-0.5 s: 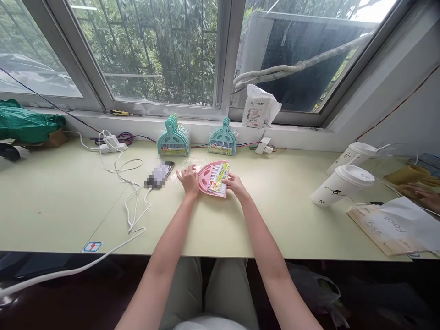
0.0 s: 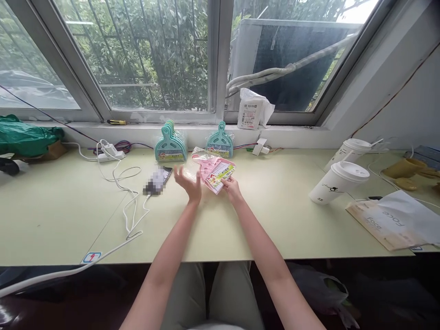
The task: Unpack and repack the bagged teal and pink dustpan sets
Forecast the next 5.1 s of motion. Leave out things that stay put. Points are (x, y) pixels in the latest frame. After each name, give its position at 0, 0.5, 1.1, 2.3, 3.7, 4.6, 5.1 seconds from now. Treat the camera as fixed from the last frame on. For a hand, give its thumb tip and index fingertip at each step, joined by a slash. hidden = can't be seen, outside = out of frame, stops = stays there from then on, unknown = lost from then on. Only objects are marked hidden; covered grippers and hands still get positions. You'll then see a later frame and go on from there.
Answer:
clear plastic bag: (196, 166) (204, 164) (210, 166) (218, 167) (210, 176) (210, 178) (214, 179)
left hand: (198, 173)/(185, 166) (203, 172)/(204, 166) (213, 175)/(214, 170) (216, 175)/(219, 171) (199, 180)/(203, 177) (202, 181)/(206, 177) (206, 184)/(210, 185)
right hand: (220, 179)/(222, 176) (221, 176)/(223, 173) (221, 176)/(224, 172) (226, 174)/(228, 170) (230, 176)/(230, 177) (225, 183)/(226, 178) (230, 177)/(229, 178)

